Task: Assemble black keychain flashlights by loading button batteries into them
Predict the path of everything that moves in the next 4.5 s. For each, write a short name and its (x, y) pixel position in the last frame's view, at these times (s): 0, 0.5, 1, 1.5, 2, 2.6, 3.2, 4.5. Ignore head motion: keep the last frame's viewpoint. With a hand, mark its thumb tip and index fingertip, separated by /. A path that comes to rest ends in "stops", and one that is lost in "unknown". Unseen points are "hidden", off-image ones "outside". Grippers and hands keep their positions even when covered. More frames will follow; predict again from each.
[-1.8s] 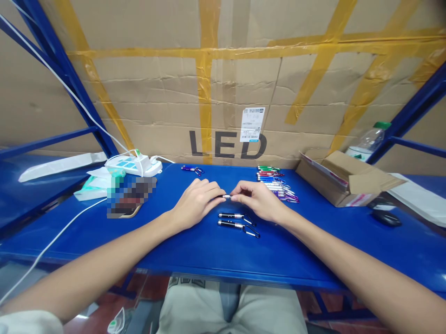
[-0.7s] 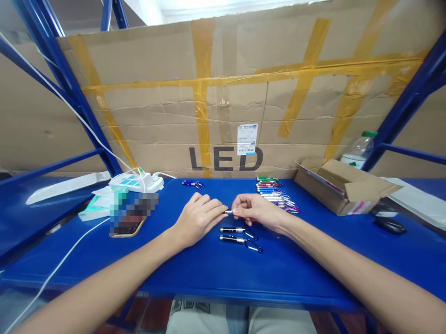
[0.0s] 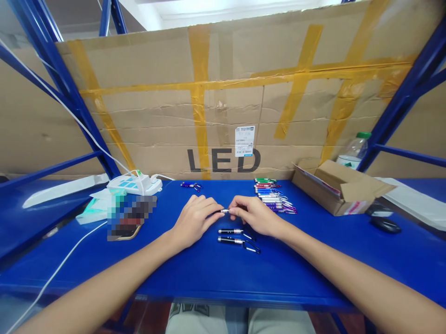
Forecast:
right hand: (229, 209)/(231, 215) (227, 212)/(234, 219) (224, 206)/(231, 208) (226, 207)/(229, 212) (224, 206)/(231, 214) (226, 203)/(232, 210) (226, 204)/(229, 212) (243, 199)/(245, 200)

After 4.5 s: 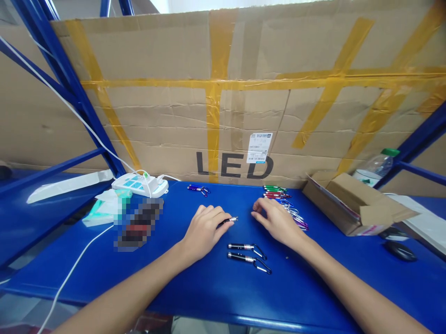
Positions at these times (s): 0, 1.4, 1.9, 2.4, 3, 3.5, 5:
right hand: (254, 212)/(256, 213) (244, 218)/(248, 221) (246, 224)/(256, 223) (242, 227)/(247, 222) (239, 224)/(236, 217) stops

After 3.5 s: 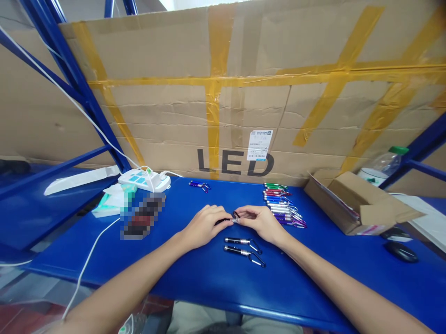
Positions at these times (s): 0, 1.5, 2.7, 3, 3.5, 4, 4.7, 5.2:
black keychain flashlight: (226, 220) (225, 220) (226, 216) (228, 220) (231, 225) (234, 229) (237, 234) (233, 228)
black keychain flashlight: (237, 250) (237, 250) (237, 250) (237, 250) (237, 250) (237, 250) (237, 248) (232, 236)
black carabiner clip: (236, 216) (236, 216) (241, 218) (244, 222) (249, 224) (251, 230) (252, 235) (248, 229)
left hand: (233, 222)/(233, 221) (233, 220)/(234, 221) (229, 218)/(231, 217) (230, 222)/(232, 220) (231, 227)/(235, 225) (233, 230)/(236, 230) (239, 255)/(243, 235) (235, 238)/(240, 229)
right hand: (235, 221)/(233, 215) (235, 220)/(233, 214) (244, 216)/(236, 216) (246, 219)/(241, 222) (251, 224)/(253, 228) (259, 235)/(261, 234) (250, 229)/(248, 234) (251, 226)/(247, 229)

